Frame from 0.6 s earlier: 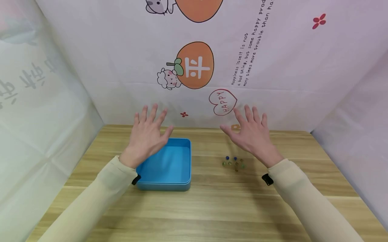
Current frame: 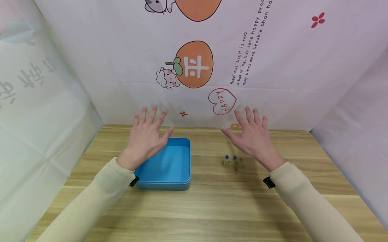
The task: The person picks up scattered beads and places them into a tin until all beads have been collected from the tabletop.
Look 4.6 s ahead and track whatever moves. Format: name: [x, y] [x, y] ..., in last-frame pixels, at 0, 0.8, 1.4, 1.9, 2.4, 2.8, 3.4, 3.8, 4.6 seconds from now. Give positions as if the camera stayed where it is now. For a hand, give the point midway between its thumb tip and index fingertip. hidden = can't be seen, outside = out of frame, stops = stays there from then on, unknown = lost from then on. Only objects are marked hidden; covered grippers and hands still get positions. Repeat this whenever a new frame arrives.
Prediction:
right hand: [234, 119] [237, 125] [239, 130] [243, 135] [247, 144] [249, 152] [255, 157] stops

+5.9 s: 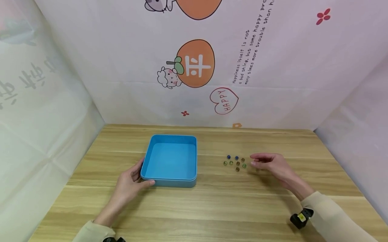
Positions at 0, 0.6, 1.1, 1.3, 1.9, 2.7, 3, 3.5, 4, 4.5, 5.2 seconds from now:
green glass bead: [244, 165] [244, 165] [244, 165] [244, 165] [244, 165] [245, 165] [245, 165] [243, 163] [237, 158] [226, 151] [214, 145]
right hand: [254, 160] [252, 161] [250, 163] [250, 164] [249, 166] [248, 167] [248, 167] [247, 163] [241, 157] [230, 152] [218, 146]

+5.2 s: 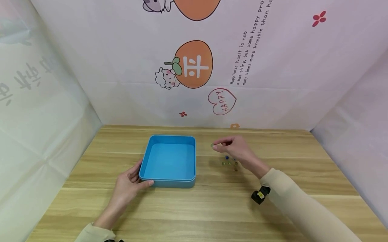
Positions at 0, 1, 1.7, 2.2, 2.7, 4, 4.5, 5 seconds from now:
green glass bead: [212, 145] [193, 141] [179, 141] [172, 143] [169, 147] [170, 162] stops
right hand: [217, 146] [198, 141] [183, 142] [176, 143] [173, 147] [173, 145] [196, 143] [225, 152]

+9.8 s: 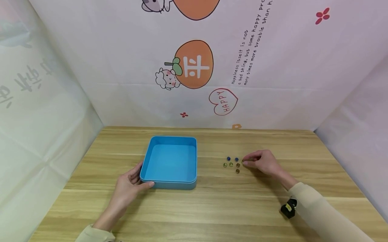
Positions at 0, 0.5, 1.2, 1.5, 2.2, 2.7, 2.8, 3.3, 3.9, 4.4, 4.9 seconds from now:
amber glass bead: [243, 161] [244, 159] [242, 158] [241, 156] [232, 153] [221, 150] [219, 149] [213, 147] [207, 145] [201, 142] [192, 140]
right hand: [247, 162] [248, 160] [247, 159] [245, 157] [236, 153] [227, 151] [225, 151] [218, 149] [212, 147] [206, 144] [197, 141]

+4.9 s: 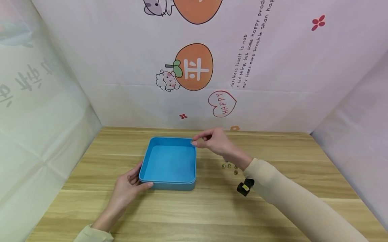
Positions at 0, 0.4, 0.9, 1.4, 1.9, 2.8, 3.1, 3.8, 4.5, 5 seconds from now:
amber glass bead: [192, 141] [185, 140] [179, 142] [174, 145] [170, 148] [164, 151] [164, 151] [169, 169] stops
right hand: [197, 142] [189, 142] [183, 144] [178, 146] [174, 149] [168, 151] [168, 150] [177, 144] [216, 149] [231, 150]

